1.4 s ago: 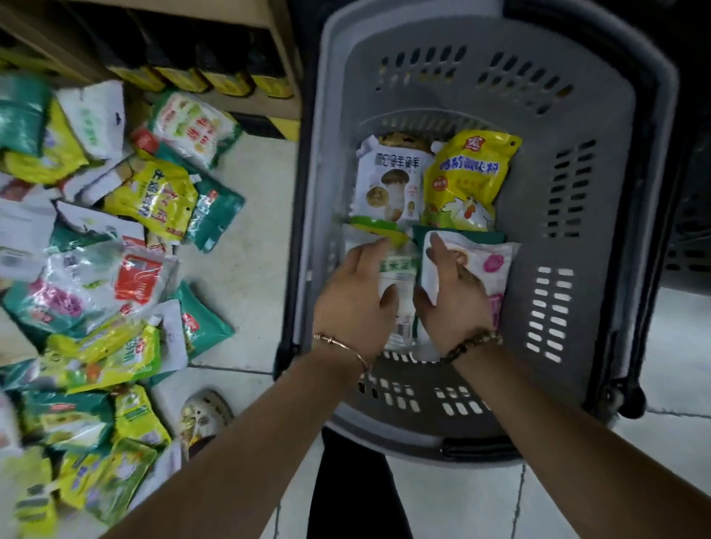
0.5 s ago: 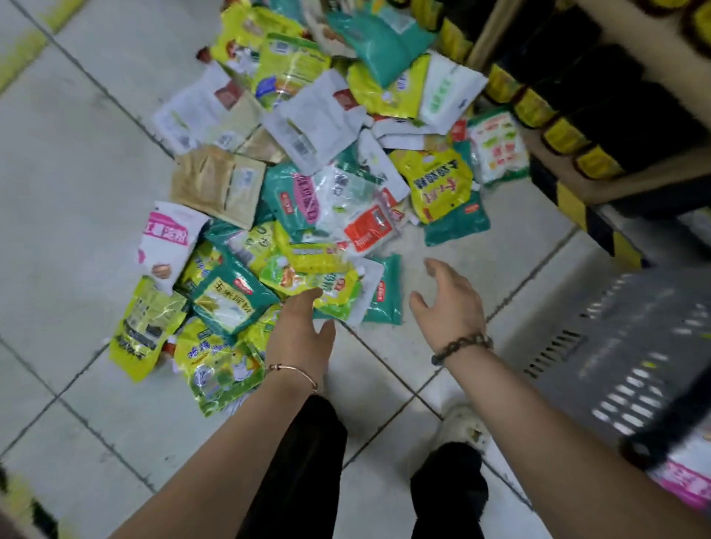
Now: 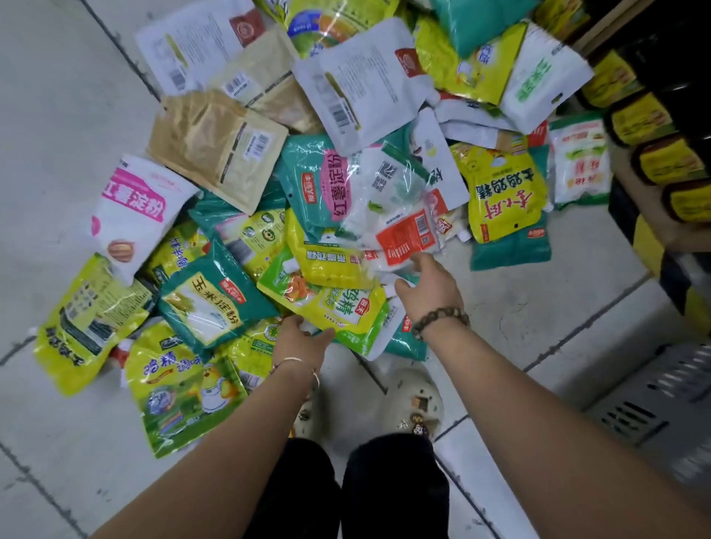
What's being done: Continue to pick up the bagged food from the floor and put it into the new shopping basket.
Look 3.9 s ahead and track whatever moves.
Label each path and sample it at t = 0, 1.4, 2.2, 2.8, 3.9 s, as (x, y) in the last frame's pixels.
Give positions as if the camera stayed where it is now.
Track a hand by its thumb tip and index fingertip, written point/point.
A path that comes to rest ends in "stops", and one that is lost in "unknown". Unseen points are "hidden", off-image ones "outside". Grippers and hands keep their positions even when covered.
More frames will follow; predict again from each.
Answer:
green and yellow chicken essence pouch: (324, 300) (310, 329) (586, 444) outside outside
clear bag with red label: (402, 237) (423, 240) outside outside outside
left hand: (332, 325)/(304, 319) (306, 332)/(308, 350) (538, 416)/(548, 464) outside outside
right hand: (398, 277)/(409, 258) (439, 243)/(431, 251) outside outside outside

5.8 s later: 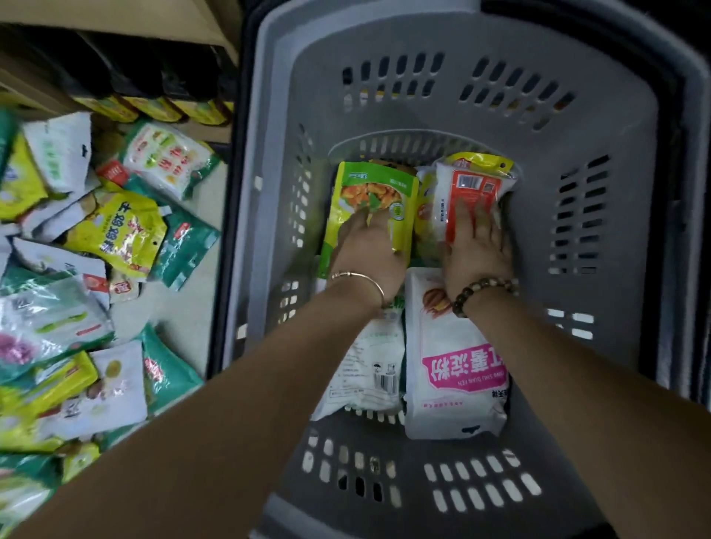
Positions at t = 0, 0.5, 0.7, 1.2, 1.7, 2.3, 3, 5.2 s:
white mushroom seasoning pouch: (100, 391) (100, 391) (100, 391) (100, 391) (100, 391) (108, 399) (61, 471) (195, 399)
yellow spouted pouch with rooster: (58, 383) (58, 383) (58, 383) (58, 383) (58, 383) (60, 387) (68, 382) (580, 281)
left hand: (397, 246)/(386, 202) (104, 326)/(83, 252) outside outside (44, 474)/(40, 463) (98, 390)/(115, 391) (63, 482)/(62, 485) (170, 385)/(177, 396)
right hand: (444, 240)/(464, 193) (204, 225)/(193, 138) (34, 310)/(6, 226) outside (64, 406)/(67, 377) (70, 397)/(64, 366) (80, 399)/(48, 369) (640, 226)/(650, 254)

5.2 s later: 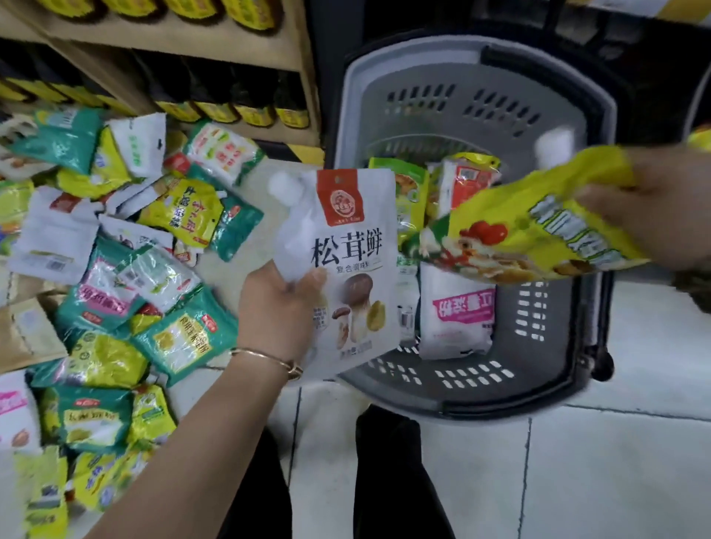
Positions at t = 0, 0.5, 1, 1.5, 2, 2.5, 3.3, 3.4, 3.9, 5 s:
white mushroom seasoning pouch: (339, 267) (413, 271) (387, 286) (395, 279) (377, 281) (379, 279) (383, 326) stops
yellow spouted pouch with rooster: (533, 222) (483, 306) (447, 301) (453, 288) (447, 291) (448, 287) (478, 272) stops
dark teal corn starch bag: (89, 419) (89, 419) (89, 419) (89, 419) (89, 419) (89, 419) (89, 419) (89, 419) (89, 419) (108, 410)
left hand: (320, 264)/(321, 272) (400, 263)/(388, 267) (372, 277)/(358, 281) (404, 291)/(403, 235) (406, 324)/(401, 256) (409, 317)/(402, 254) (282, 262)/(273, 224) (227, 285)/(211, 244) (64, 399)/(43, 376) (105, 410)/(73, 414)
right hand: (550, 181)/(559, 198) (477, 283)/(486, 265) (450, 239)/(455, 235) (431, 296)/(451, 250) (417, 332)/(444, 264) (415, 326)/(447, 261) (320, 228)/(328, 188) (260, 238)/(262, 195) (107, 339)/(100, 312) (188, 340)/(180, 305)

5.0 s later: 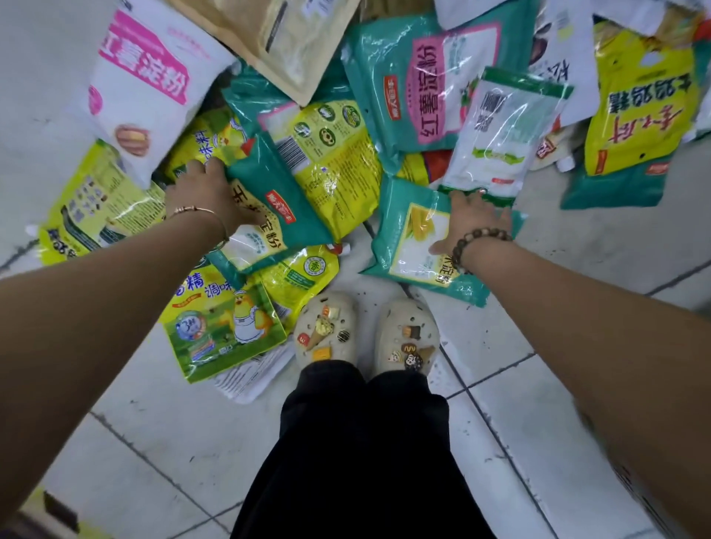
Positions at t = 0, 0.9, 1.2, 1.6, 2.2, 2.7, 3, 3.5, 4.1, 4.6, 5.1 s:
dark teal corn starch bag: (261, 217) (274, 253) (321, 261) (530, 285) hidden outside outside outside outside outside outside
teal edible corn starch bag: (433, 242) (446, 250) (516, 291) outside outside outside outside outside outside outside outside
left hand: (266, 220)/(218, 177) (263, 230)/(237, 248) (310, 239)/(277, 274) (518, 281)/(502, 339) unknown
right hand: (431, 247)/(457, 191) (462, 244)/(469, 238) (546, 286)/(537, 287) outside outside outside outside outside outside outside outside

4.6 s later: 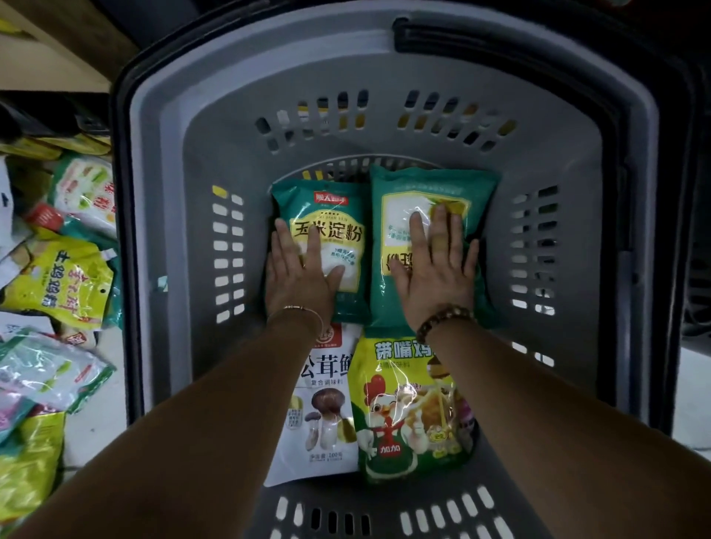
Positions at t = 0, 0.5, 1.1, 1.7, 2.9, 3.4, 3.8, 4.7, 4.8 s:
dark teal corn starch bag: (322, 244) (341, 243) stops
yellow spouted chicken essence pouch with red lettering: (61, 277) (61, 277) (61, 277) (61, 277) (81, 292) (81, 297) (82, 307) outside outside
teal starch bag with barcode and corn picture: (112, 283) (112, 283) (112, 283) (112, 283) (125, 310) (152, 298) (170, 309) outside outside
left hand: (338, 262)/(306, 221) (339, 247)/(318, 208) outside (41, 285)/(30, 257) (87, 296)/(83, 232) (68, 296)/(75, 250) (84, 298)/(85, 273) outside outside
right hand: (395, 255)/(419, 209) (400, 250)/(417, 213) outside (122, 282)/(123, 260) (120, 288)/(148, 265) (169, 290)/(189, 279) (160, 288)/(199, 273) outside outside

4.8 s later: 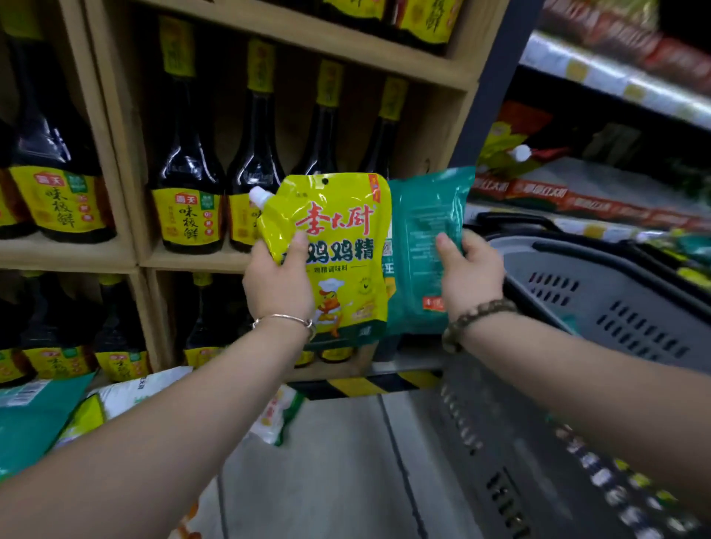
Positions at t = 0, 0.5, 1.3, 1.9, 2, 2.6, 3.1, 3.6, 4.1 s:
yellow spouted chicken essence pouch with red lettering: (331, 258) (554, 210) (618, 276) (541, 345) (537, 347) (550, 357) (526, 375) (541, 379) (541, 379)
teal starch bag with barcode and corn picture: (424, 250) (699, 192) (617, 357) (603, 363) (606, 362) (616, 368) (609, 369) (608, 369) (664, 369)
left hand: (296, 228)/(295, 236) (489, 185)/(494, 179) (579, 236)/(566, 230) (509, 305)/(489, 304) (508, 310)/(489, 310) (523, 327)/(497, 295) (526, 346)/(501, 324) (549, 330)/(523, 300) (532, 248)/(534, 227)
right hand: (441, 234)/(433, 255) outside (595, 311)/(597, 319) (609, 326)/(595, 310) (597, 321)/(588, 302) (573, 333)/(562, 314) (564, 344)/(553, 318) (560, 344)/(549, 319) (533, 247)/(522, 220)

